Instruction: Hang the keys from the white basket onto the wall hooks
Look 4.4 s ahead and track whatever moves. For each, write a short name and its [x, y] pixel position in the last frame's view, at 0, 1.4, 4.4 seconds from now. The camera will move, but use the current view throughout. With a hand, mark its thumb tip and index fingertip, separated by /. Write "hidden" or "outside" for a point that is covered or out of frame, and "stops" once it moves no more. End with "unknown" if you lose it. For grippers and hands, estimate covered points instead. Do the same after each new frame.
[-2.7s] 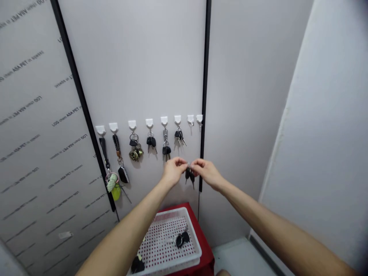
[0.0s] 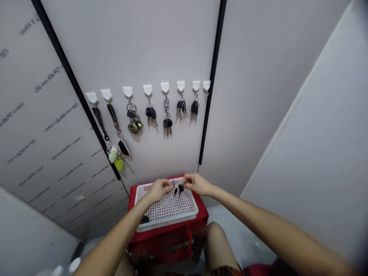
bunch of black-headed keys: [151, 114] [151, 114] [152, 86]
small bunch of black-headed keys: [179, 188] [206, 110] [206, 110]
left hand: [174, 189]/[172, 192] [186, 146]/[187, 143] [154, 161]/[148, 151]
right hand: [186, 187]/[183, 188] [212, 101]/[211, 99] [157, 85]/[154, 93]

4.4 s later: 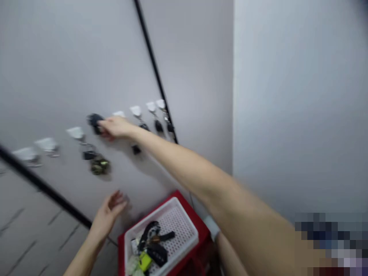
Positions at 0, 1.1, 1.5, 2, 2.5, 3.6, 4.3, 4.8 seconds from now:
key ring with brass charms: [97, 161] [63, 152] [74, 155] [83, 165] [154, 248] [155, 257] stops
bunch of black-headed keys: [96, 123] [149, 236] [151, 240] [159, 235] [170, 226] hidden hidden hidden
black keys with metal clip: [136, 149] [136, 149] [136, 149] [136, 149] [132, 136] hidden hidden hidden
bunch of black and silver keys: [144, 127] [144, 127] [144, 127] [144, 127] [144, 127] [143, 129] [131, 105] [149, 168]
small bunch of black-headed keys: [159, 126] [159, 126] [159, 126] [159, 126] [159, 126] [157, 124] [169, 120] [177, 116]
left hand: [126, 200]/[118, 190] [57, 135]/[53, 140] [74, 136]/[68, 141] [81, 146]/[80, 151] [144, 242]/[149, 236] [144, 129]/[140, 131] [122, 102]/[125, 113] [141, 165]/[142, 175]
right hand: [102, 120]/[101, 130] [156, 232]/[155, 240] [156, 233]/[158, 240] [169, 235]/[172, 233] [124, 139]/[128, 140] [153, 124]/[155, 119] unknown

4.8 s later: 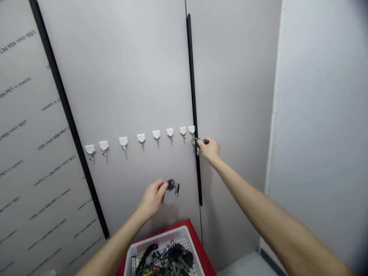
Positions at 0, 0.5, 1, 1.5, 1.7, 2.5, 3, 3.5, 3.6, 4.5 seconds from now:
black lanyard keychain with green tag: [146, 264] [146, 264] [146, 264] [146, 264] [146, 264] outside outside [132, 265] [126, 272] [82, 209]
bunch of black and silver keys: [173, 186] [151, 257] hidden hidden hidden hidden hidden hidden hidden hidden
small bunch of black-headed keys: [205, 143] [186, 173] hidden hidden hidden hidden hidden hidden hidden hidden
small bunch of black-headed keys: [197, 146] [181, 178] hidden hidden hidden hidden hidden hidden hidden hidden
left hand: [168, 182]/[166, 192] [152, 261]/[154, 263] [141, 223]/[142, 235] [129, 182]/[133, 207] [131, 190]/[133, 216] [143, 271]/[142, 259] [138, 261]/[138, 246] [136, 256]/[140, 237] [134, 252]/[139, 236] [83, 179]/[87, 182]
right hand: [197, 141]/[198, 144] [180, 173]/[183, 175] [158, 208]/[162, 223] [153, 178]/[154, 202] [148, 187]/[150, 211] [169, 249]/[166, 252] [149, 250]/[152, 263] [130, 236]/[128, 230] [127, 230]/[126, 224] [80, 163]/[86, 164]

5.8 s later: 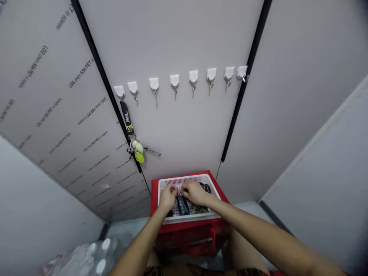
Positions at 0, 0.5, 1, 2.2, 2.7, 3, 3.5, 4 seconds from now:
car key fob with braided strap: [182, 203] [176, 194] [175, 185] [142, 125] [144, 131] stops
black keys with metal clip: hidden hidden hidden hidden hidden hidden [184, 197] [181, 174]
left hand: [176, 191]/[178, 191] [172, 181]/[171, 180] [176, 180]/[179, 181] [142, 128]/[140, 123] [184, 195]/[186, 187] [185, 199]/[188, 199] [182, 202]/[186, 201] [183, 178]/[184, 172]
right hand: [183, 192]/[182, 194] [184, 192]/[180, 192] [174, 172]/[175, 168] [146, 115]/[146, 115] [198, 196]/[196, 194] [196, 187]/[194, 186] [189, 189]/[185, 189] [177, 168]/[177, 167]

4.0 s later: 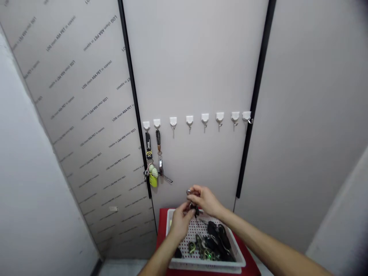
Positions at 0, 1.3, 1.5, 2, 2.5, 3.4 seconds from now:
key ring with brass charms: [202, 250] [202, 250] [202, 250] [200, 237] [198, 227] [191, 210]
black keys with metal clip: [193, 205] [175, 147] stops
left hand: [194, 211]/[196, 204] [185, 210]/[186, 203] [192, 249]/[193, 238] [189, 239]/[190, 234] [186, 209]/[184, 206] [176, 193]/[172, 190]
right hand: [189, 198]/[189, 197] [195, 200]/[191, 197] [206, 245]/[200, 236] [202, 253]/[196, 237] [198, 229]/[192, 217] [189, 203]/[192, 213]

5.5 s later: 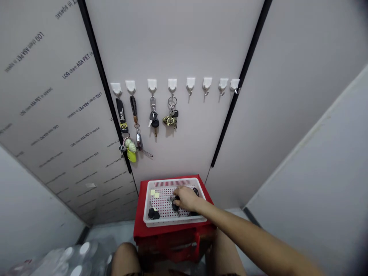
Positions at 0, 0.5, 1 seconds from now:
bunch of black and silver keys: [175, 202] [173, 204] [191, 132]
right hand: [175, 202]/[175, 198] [171, 199]/[171, 202] [190, 122]/[190, 127]

